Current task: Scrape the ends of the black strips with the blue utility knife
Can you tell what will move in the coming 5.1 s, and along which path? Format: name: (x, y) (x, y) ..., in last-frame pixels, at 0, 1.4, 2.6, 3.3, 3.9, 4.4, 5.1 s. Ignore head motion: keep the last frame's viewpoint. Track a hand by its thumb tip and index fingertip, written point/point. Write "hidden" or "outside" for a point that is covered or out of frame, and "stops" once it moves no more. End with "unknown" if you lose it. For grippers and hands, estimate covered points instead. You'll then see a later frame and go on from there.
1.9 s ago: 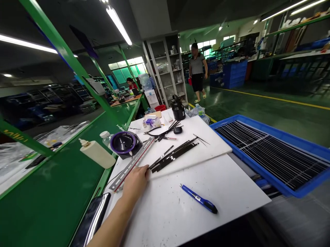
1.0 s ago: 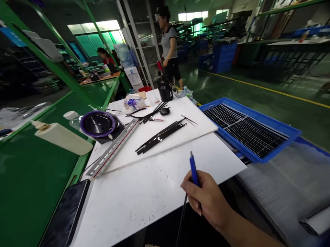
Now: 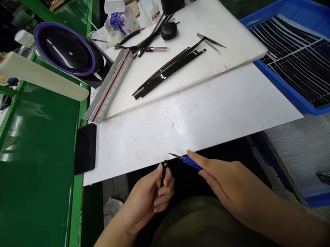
thin black strip: (163, 176) (166, 171) stops
left hand: (166, 166)/(167, 185) (171, 156)/(170, 176) (172, 157)/(170, 177) stops
right hand: (203, 171)/(187, 153) (207, 179)/(176, 154) (209, 181)/(177, 155) (207, 179)/(178, 153) (207, 181)/(178, 155) stops

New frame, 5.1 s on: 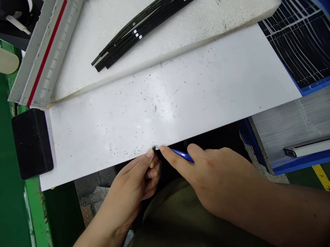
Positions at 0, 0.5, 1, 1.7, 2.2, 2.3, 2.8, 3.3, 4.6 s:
left hand: (158, 150)/(155, 171) (158, 150)/(154, 171) (158, 151)/(154, 171) (157, 150)/(153, 173) (158, 151)/(154, 171) (157, 151)/(154, 171) (157, 152)/(153, 170) (156, 155)/(152, 174) (151, 153)/(149, 173)
right hand: (198, 172)/(165, 148) (197, 172)/(162, 149) (199, 171)/(162, 147) (201, 171)/(164, 147) (197, 174)/(164, 150) (197, 173)/(165, 150) (197, 171)/(165, 147) (198, 170)/(167, 149) (193, 173)/(157, 150)

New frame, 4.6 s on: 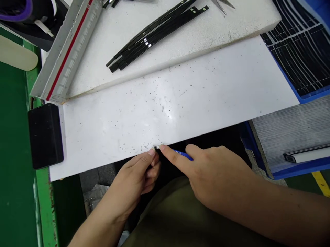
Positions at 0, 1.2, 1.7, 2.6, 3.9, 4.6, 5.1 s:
thin black strip: (150, 167) (149, 167) (150, 167) (148, 167) (145, 177) (143, 177) (143, 177)

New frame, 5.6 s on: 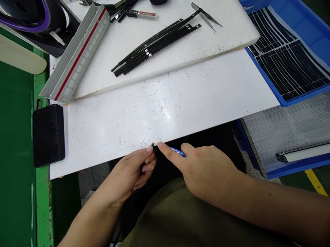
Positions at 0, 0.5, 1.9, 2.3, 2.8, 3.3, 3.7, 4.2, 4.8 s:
thin black strip: (141, 171) (142, 171) (136, 190) (135, 191) (134, 190) (134, 192) (135, 191) (139, 184) (143, 186)
left hand: (154, 146)/(148, 164) (155, 145)/(149, 164) (151, 152)/(152, 165) (151, 148)/(151, 163) (150, 149)/(150, 164) (151, 149)/(150, 163) (152, 150)/(151, 164) (152, 151)/(156, 162) (156, 149)/(157, 160)
right hand: (189, 163)/(161, 144) (187, 165)/(160, 145) (189, 163)/(171, 143) (182, 163)/(159, 145) (181, 163)/(159, 145) (182, 162)/(160, 144) (181, 164)/(161, 146) (187, 157)/(166, 137) (185, 159)/(164, 141)

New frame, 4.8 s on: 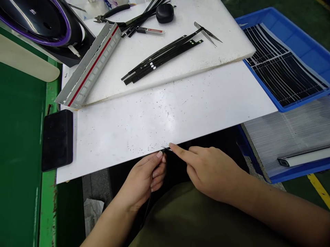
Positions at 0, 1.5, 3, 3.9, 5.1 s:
blue utility knife: (185, 155) (186, 151) (185, 149) (182, 157) (189, 108)
thin black strip: (152, 189) (150, 190) (148, 179) (149, 174) (143, 167)
left hand: (163, 152)/(164, 163) (161, 151)/(162, 163) (160, 157)/(158, 171) (159, 151)/(160, 165) (147, 152)/(159, 149)
right hand: (191, 162)/(170, 145) (192, 159)/(172, 141) (196, 160)/(174, 139) (191, 166)/(169, 147) (189, 116)/(174, 105)

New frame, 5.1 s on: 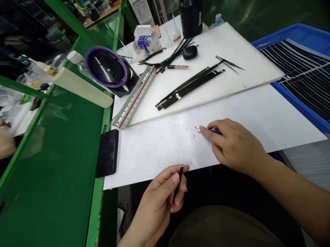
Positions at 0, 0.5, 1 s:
thin black strip: (177, 187) (200, 189) (190, 205)
left hand: (181, 173)/(189, 170) (200, 193)/(212, 175) (200, 200)/(207, 176)
right hand: (216, 139)/(201, 128) (203, 211)/(190, 168) (193, 217)/(187, 172)

